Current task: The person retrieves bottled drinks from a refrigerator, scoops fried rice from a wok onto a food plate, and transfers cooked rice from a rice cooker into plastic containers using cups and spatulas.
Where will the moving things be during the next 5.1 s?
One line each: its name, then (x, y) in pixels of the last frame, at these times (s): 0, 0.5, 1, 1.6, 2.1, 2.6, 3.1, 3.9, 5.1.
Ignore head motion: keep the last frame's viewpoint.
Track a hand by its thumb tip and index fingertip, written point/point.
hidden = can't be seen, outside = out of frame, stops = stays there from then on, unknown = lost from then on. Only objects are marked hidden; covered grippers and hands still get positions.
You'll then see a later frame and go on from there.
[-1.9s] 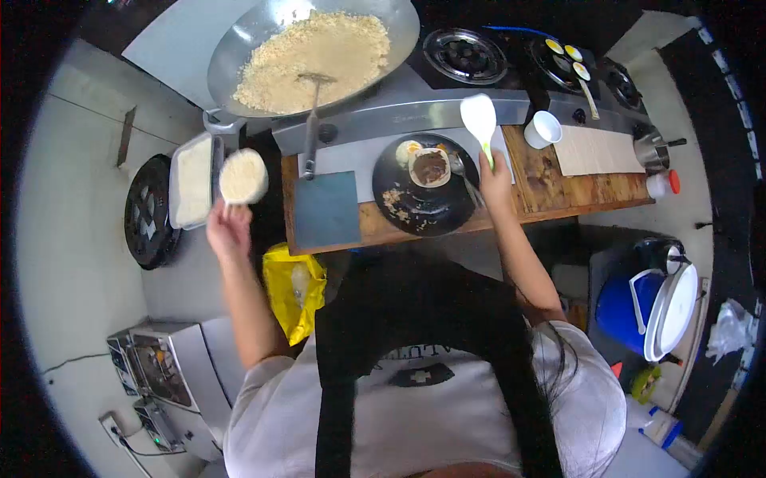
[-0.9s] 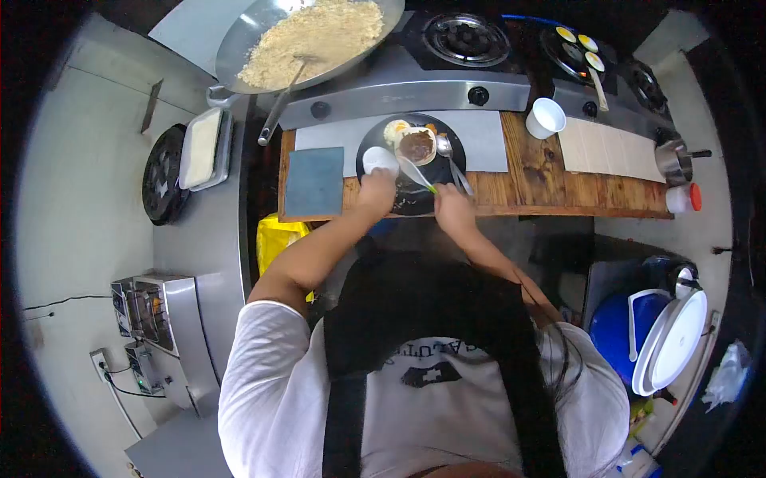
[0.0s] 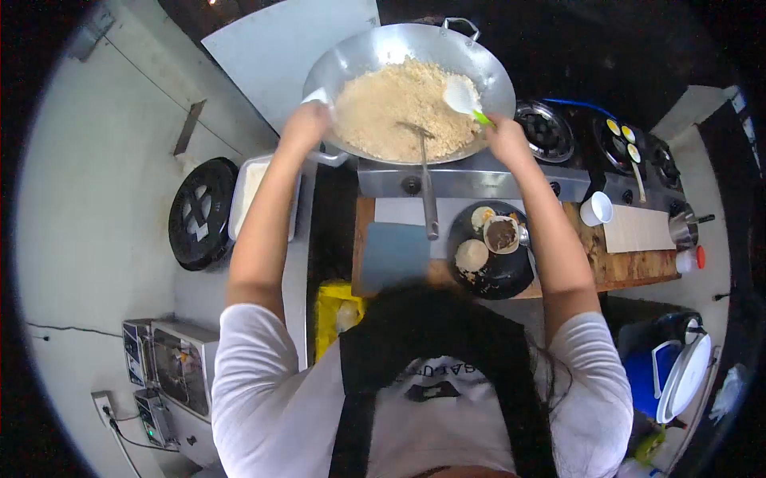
white measuring cup with handle: (316, 99) (369, 133) (368, 116) (385, 81) (388, 100) (380, 97) (372, 86) (416, 179) (455, 263)
white rice paddle with green handle: (463, 100) (440, 89) (420, 80) (420, 56) (396, 86) (384, 85) (447, 96) (571, 270) (570, 284)
left hand: (326, 107)/(323, 111) (368, 107)/(361, 117) (361, 89)/(362, 99) (363, 63)/(366, 69) (372, 75)/(378, 81) (362, 76)/(369, 80) (347, 76)/(345, 85) (435, 220)/(430, 241) (482, 287)/(477, 295)
right hand: (489, 123)/(487, 115) (382, 123)/(385, 123) (427, 97)/(429, 98) (444, 68)/(439, 59) (417, 95)/(408, 87) (408, 97)/(399, 88) (472, 117)/(469, 104) (565, 287)/(561, 294) (558, 294)/(551, 303)

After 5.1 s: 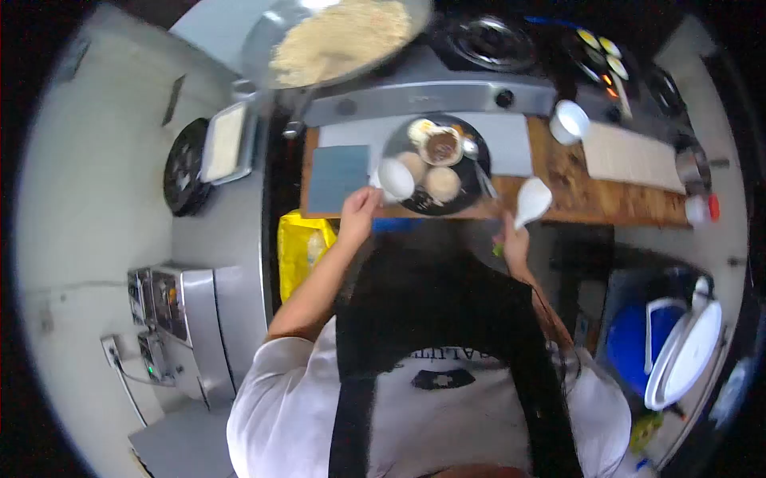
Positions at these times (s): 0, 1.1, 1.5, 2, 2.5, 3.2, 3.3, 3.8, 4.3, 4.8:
white measuring cup with handle: (394, 179) (296, 58) (292, 50) stops
white rice paddle with green handle: (530, 204) (295, 75) (295, 75) hidden hidden hidden hidden hidden hidden hidden
black plate with food and cutlery: (436, 165) (436, 165) (438, 166) (485, 329) outside outside outside outside hidden hidden
left hand: (380, 190)/(378, 201) (257, 61)/(269, 42) (241, 50)/(255, 21) (438, 275)/(496, 296) (504, 335)/(497, 328) (536, 456)/(534, 451) (531, 457)/(529, 451) (542, 457)/(543, 449) unknown
right hand: (507, 212)/(500, 223) (480, 192)/(492, 201) (443, 206)/(443, 203) (475, 381)/(480, 371) outside outside outside outside outside outside/(534, 474)

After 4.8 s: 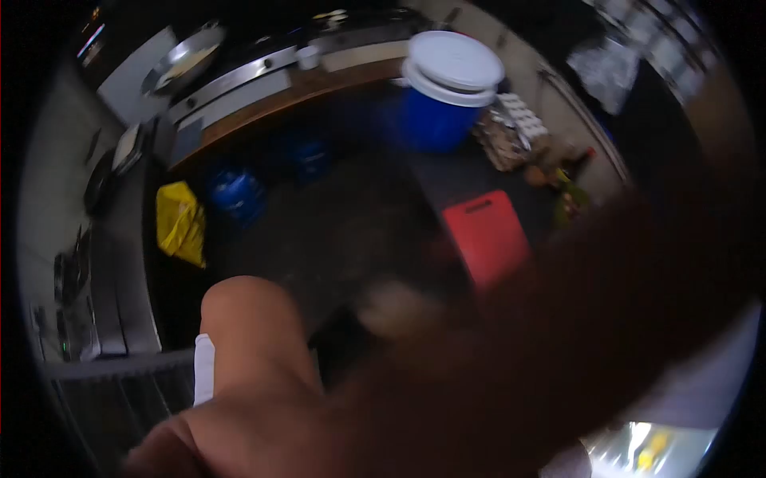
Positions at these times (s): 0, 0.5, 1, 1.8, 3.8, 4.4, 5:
left hand: (50, 337)/(710, 175) (293, 377)/(294, 376) (330, 280)/(328, 289) (203, 274)/(208, 279) unknown
right hand: (475, 327)/(468, 322) (400, 230)/(397, 233) (365, 115)/(366, 119) (235, 151)/(239, 154) unknown

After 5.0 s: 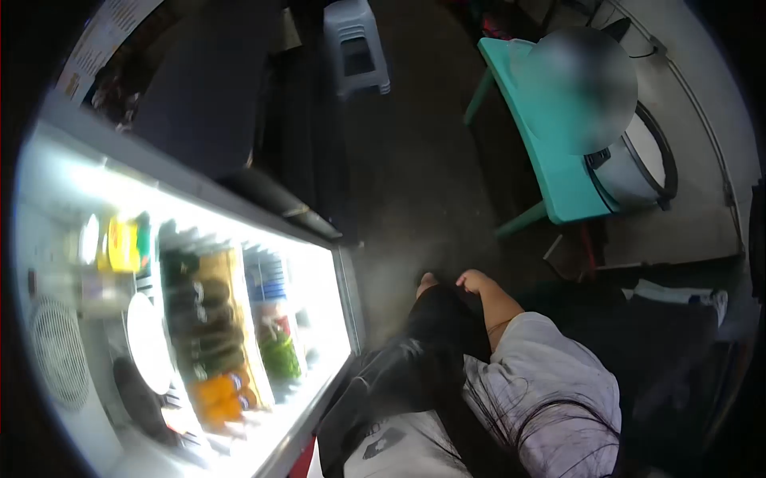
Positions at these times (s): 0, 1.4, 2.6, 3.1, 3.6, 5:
left hand: (334, 405)/(324, 398) (456, 336)/(453, 339) outside/(531, 476) outside outside outside
right hand: (462, 281)/(455, 281) (439, 419)/(442, 414) unknown

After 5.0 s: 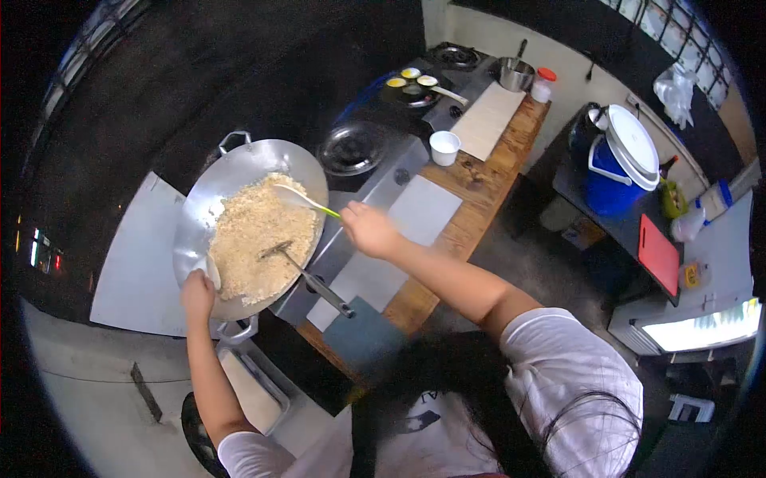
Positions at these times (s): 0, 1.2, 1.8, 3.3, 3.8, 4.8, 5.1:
white measuring cup with handle: (208, 272) (415, 159) (399, 161) (602, 179) (677, 315) (708, 358) (712, 394)
white rice paddle with green handle: (302, 200) (499, 60) (416, 47) (668, 200) (685, 372) hidden hidden
left hand: (207, 276)/(204, 275) (417, 169)/(421, 173) (400, 170)/(405, 174) (606, 163)/(604, 165) (689, 304)/(686, 305) (718, 350)/(717, 351) (721, 386)/(720, 387)
right hand: (351, 222)/(352, 218) (514, 68)/(513, 64) (428, 46)/(425, 47) (657, 213)/(655, 206) (679, 369)/(679, 365) (708, 420)/(708, 415) unknown

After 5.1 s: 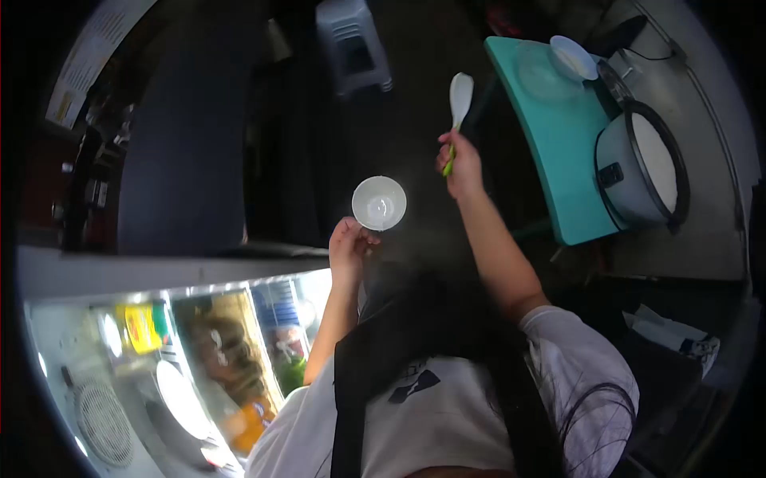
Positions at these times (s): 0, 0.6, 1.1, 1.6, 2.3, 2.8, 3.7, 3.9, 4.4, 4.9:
white measuring cup with handle: (379, 203) (440, 56) (529, 47) (593, 79) (600, 72) (623, 84) (650, 103) (649, 100) (647, 90) (646, 86)
white rice paddle with green handle: (460, 105) (573, 96) (602, 113) (629, 131) (663, 158) (663, 143) (681, 153) (684, 154) hidden hidden
clear plastic container: (546, 74) (547, 66) (571, 94) stops
left hand: (355, 220)/(360, 228) (424, 54)/(422, 59) (515, 40)/(514, 44) (582, 68)/(580, 71) (589, 61)/(587, 64) (614, 74)/(612, 76) (644, 106)/(641, 104) (644, 103)/(641, 101) (643, 95)/(640, 92) (642, 88)/(638, 86)
right hand: (456, 128)/(446, 140) (554, 86)/(555, 99) (601, 119)/(599, 127) (689, 182)/(687, 187) (672, 170)/(670, 174) (673, 158)/(670, 153) (673, 154)/(673, 157) (690, 161)/(688, 164) (678, 145)/(678, 148) (667, 134)/(667, 138)

